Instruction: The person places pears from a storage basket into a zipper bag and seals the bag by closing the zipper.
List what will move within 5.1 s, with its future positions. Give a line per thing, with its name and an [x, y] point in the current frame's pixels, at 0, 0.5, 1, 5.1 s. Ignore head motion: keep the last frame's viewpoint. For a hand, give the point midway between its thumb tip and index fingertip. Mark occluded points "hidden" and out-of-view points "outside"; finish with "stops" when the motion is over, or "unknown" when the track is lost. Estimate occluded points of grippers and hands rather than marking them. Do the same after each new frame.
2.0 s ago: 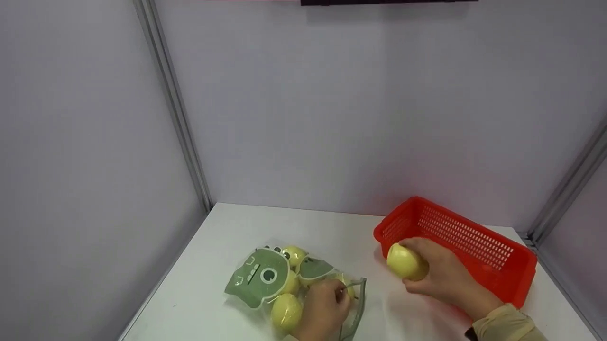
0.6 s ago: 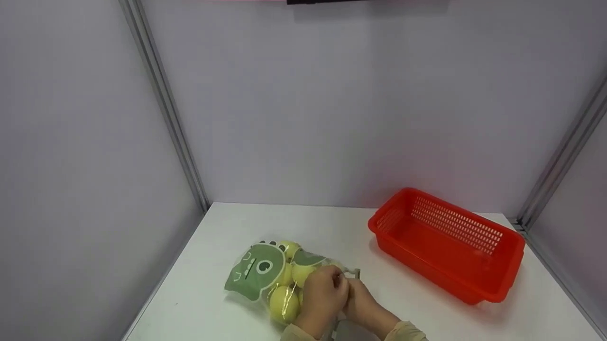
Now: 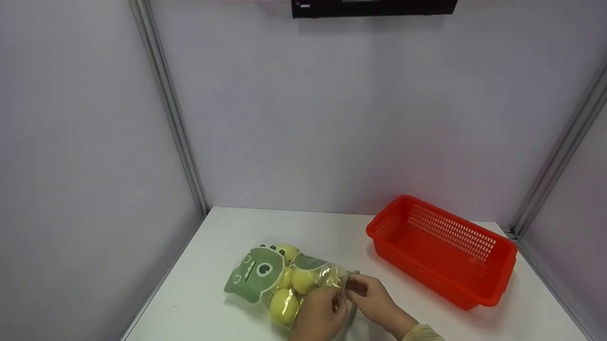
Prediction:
clear zipper bag with green cartoon print: [291, 283] [293, 287] [293, 289] [300, 297]
left hand: [340, 302] [333, 334] outside outside
right hand: [340, 285] [353, 280] [355, 272] outside

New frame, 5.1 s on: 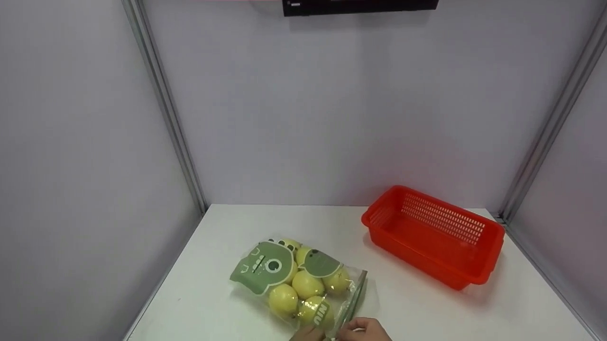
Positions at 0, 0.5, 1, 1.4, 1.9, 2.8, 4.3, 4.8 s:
left hand: outside outside [338, 339] [339, 332] [345, 331] outside stops
right hand: [337, 336] [336, 337] [338, 330] [340, 326] [346, 318] [352, 298] [359, 255] [351, 265]

